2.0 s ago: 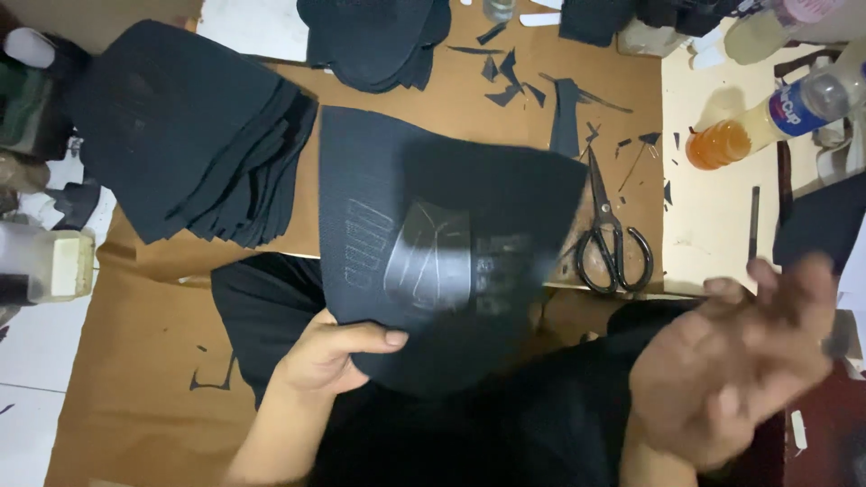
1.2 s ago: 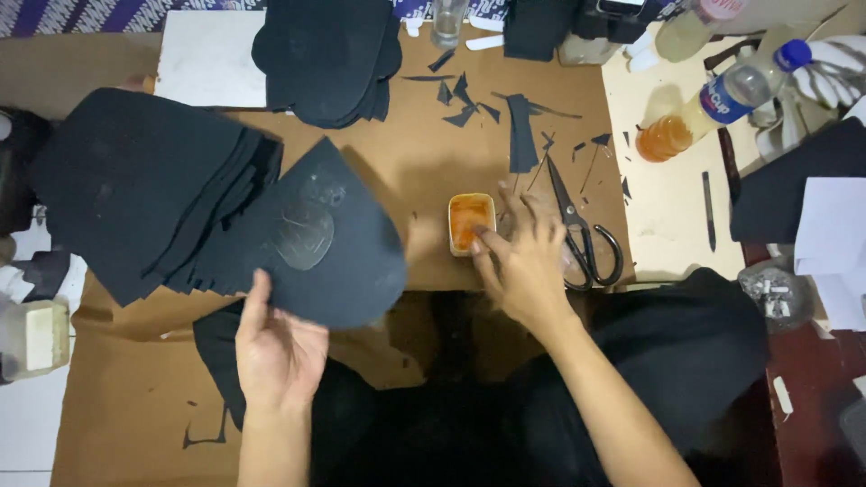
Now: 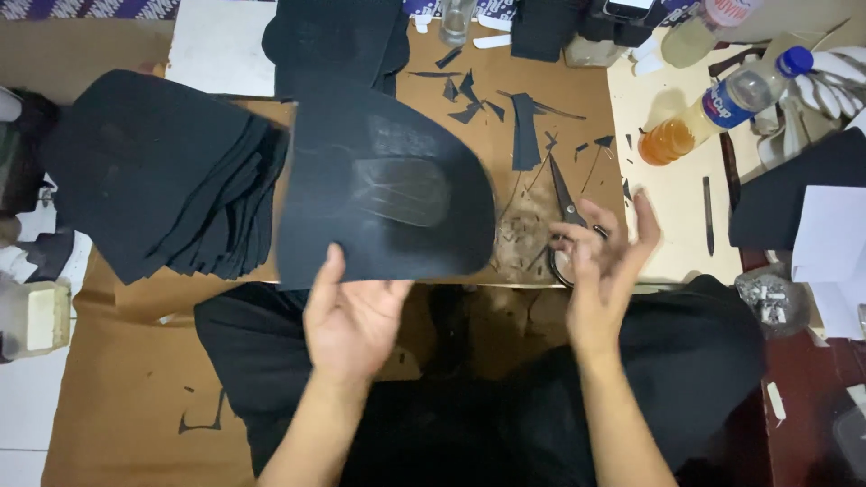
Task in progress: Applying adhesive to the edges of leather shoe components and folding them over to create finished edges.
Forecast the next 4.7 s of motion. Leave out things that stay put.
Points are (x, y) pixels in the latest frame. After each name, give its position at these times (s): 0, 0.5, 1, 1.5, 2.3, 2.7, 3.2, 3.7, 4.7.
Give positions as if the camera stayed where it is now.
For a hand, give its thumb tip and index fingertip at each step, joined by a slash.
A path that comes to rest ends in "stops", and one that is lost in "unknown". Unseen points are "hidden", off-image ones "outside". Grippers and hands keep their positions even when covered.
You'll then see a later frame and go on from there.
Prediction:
black leather shoe upper: (382, 189) (449, 211) (448, 211) (446, 213) (450, 226) (448, 228) (445, 230) (444, 235) (444, 238)
left hand: (335, 244)/(347, 206) (423, 275)/(437, 253) (421, 300)/(427, 254) (417, 303)/(431, 260) (421, 310)/(440, 275) (415, 308)/(431, 267) (412, 309)/(430, 277) (412, 313)/(424, 271) (411, 315)/(421, 272)
right hand: (579, 246)/(642, 205) (495, 297)/(486, 276) (487, 309)/(481, 274) (484, 315)/(474, 281) (483, 332)/(481, 279) (474, 359)/(463, 313) (492, 374)/(478, 317) (502, 340)/(488, 285) (495, 336)/(488, 292)

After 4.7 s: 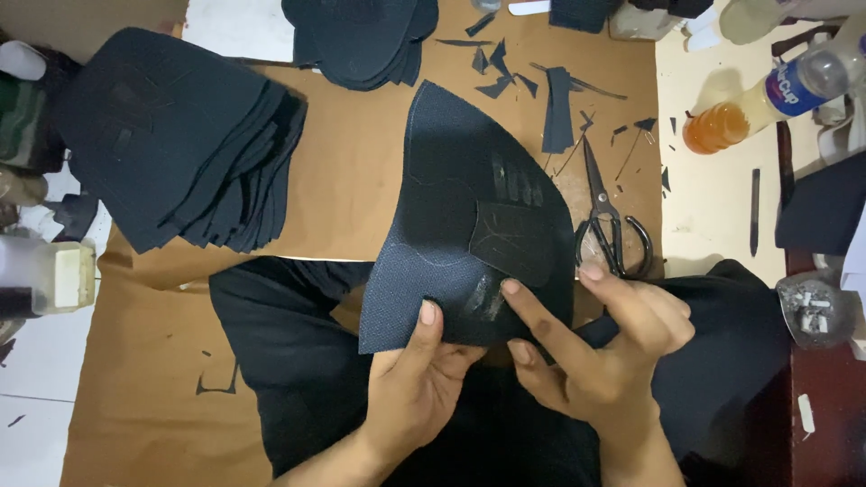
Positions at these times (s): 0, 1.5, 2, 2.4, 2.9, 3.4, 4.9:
black leather shoe upper: (467, 227) (466, 231) (436, 210) (346, 192) (361, 190) (387, 188) (425, 232)
left hand: (427, 308)/(440, 262) (419, 310)/(425, 257) (381, 278)/(396, 232) (358, 257)/(364, 267) (340, 236)/(347, 257) (392, 260)/(405, 244) (456, 295)/(472, 286)
right hand: (517, 339)/(511, 290) (513, 371)/(501, 306) (640, 382)/(625, 365) (512, 244)/(510, 220) (508, 249)/(510, 227) (519, 260)/(532, 239) (483, 332)/(483, 260)

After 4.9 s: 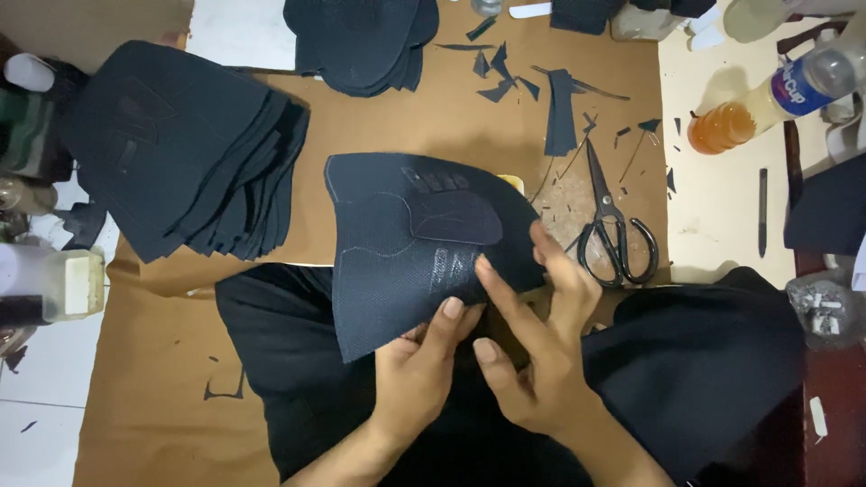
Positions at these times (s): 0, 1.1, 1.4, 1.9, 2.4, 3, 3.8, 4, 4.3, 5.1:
black leather shoe upper: (426, 239) (427, 251) (408, 254) (404, 257) (408, 253) (410, 239) (418, 236) (410, 212) (392, 136) (367, 20)
left hand: (458, 301)/(474, 293) (452, 313)/(470, 311) (462, 331)/(456, 299) (462, 336)/(447, 307) (446, 336)/(439, 312) (431, 303)/(422, 259) (447, 312)/(440, 284) (425, 265)/(423, 244) (388, 172)/(373, 192) (457, 189)/(444, 162)
right hand: (485, 340)/(484, 267) (508, 370)/(490, 302) (501, 356)/(496, 281) (486, 356)/(489, 280) (492, 364)/(483, 289) (550, 401)/(521, 337) (498, 352)/(480, 279) (563, 372)/(581, 278) (603, 302)/(605, 260) (578, 234)/(628, 186)

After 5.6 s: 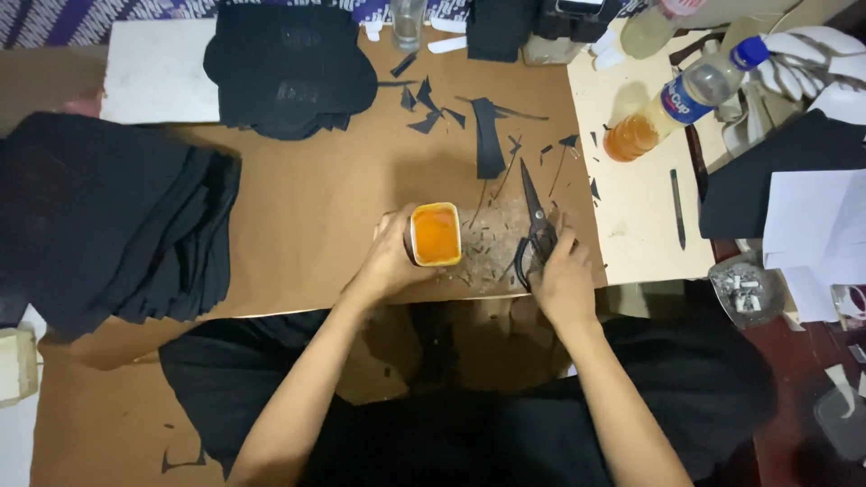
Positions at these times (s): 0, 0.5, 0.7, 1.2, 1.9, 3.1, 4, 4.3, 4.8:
small tub of orange glue: (436, 234) (388, 214) (383, 207) (403, 205) (397, 197) stops
black scissors: (539, 227) (447, 145) (430, 119) stops
black leather strip: (489, 138) (489, 138) (489, 138) (489, 138) (494, 142) (454, 248) (455, 274) (456, 283) (473, 247)
left hand: (445, 277)/(428, 209) (402, 253)/(372, 183) (401, 247)/(372, 176) (412, 247)/(390, 182) (399, 264)/(392, 242) (433, 257)/(408, 263) (430, 266)/(424, 260) (445, 281)/(442, 279) (438, 253)/(431, 254)
right hand: (536, 272)/(568, 225) (453, 194)/(499, 146) (426, 157)/(463, 111) (496, 148)/(533, 114) (504, 162)/(530, 136) (472, 225)/(487, 188) (391, 235)/(408, 225) (433, 219)/(439, 209) (509, 270)/(500, 239)

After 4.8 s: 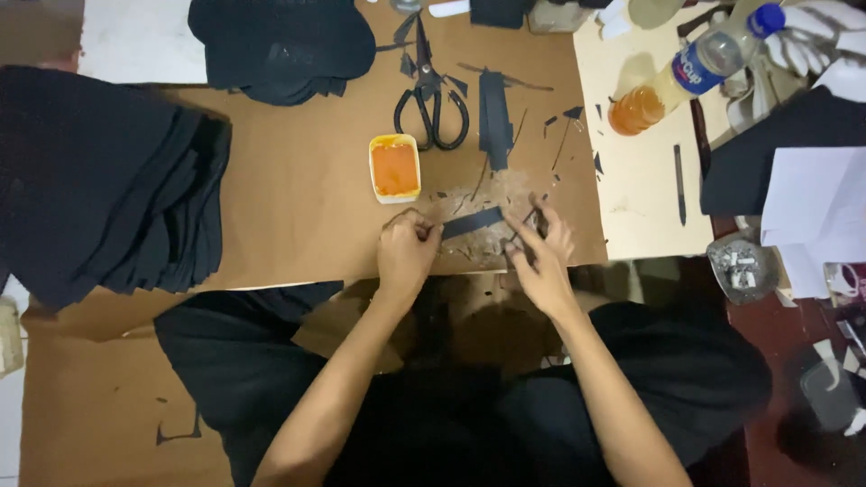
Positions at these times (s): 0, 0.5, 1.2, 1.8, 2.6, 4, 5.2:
black leather strip: (472, 222) (467, 225) (465, 224) (460, 225) (461, 225) (463, 223) (570, 200)
left hand: (437, 228)/(429, 230) (438, 228)/(429, 229) (432, 225)/(425, 229) (401, 230)/(400, 235) (399, 230)/(399, 234) (424, 243)/(424, 230) (502, 254)/(506, 249)
right hand: (509, 245)/(500, 214) (502, 243)/(495, 214) (488, 247)/(484, 212) (440, 265)/(434, 231) (442, 273)/(426, 245) (502, 245)/(500, 215) (593, 218)/(631, 195)

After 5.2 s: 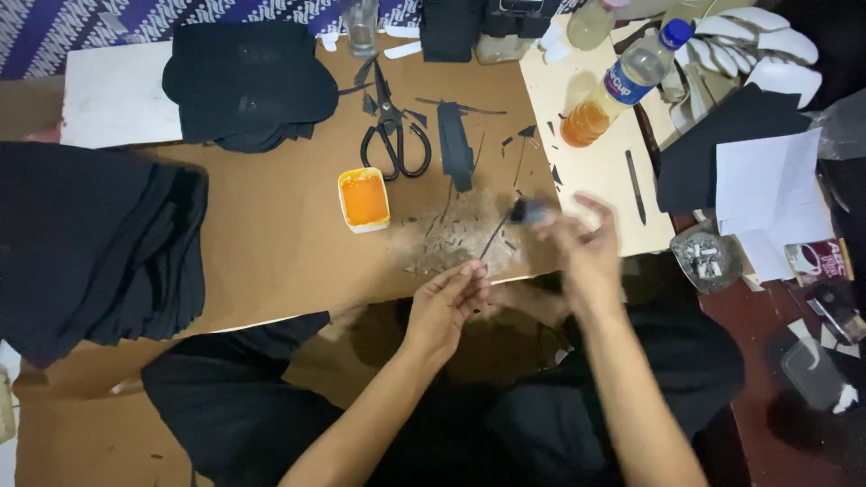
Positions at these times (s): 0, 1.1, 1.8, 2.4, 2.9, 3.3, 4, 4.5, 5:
black leather strip: (529, 212) (565, 182) stops
black leather strip: (456, 147) (456, 147) (456, 149) (442, 244) (411, 258) (390, 268) (413, 253) stops
left hand: (471, 269)/(476, 264) (432, 277)/(443, 276) (439, 265)/(450, 260) (423, 242)/(428, 245) (401, 267)/(393, 249) (396, 271)/(384, 258) (403, 275)/(391, 265) stops
right hand: (551, 226)/(584, 202) (482, 179)/(509, 148) (455, 184)/(491, 153) (446, 242)/(488, 219) (358, 235)/(371, 202) (347, 226)/(365, 210) (454, 230)/(440, 216) (448, 261)/(439, 233) (449, 253)/(436, 226)

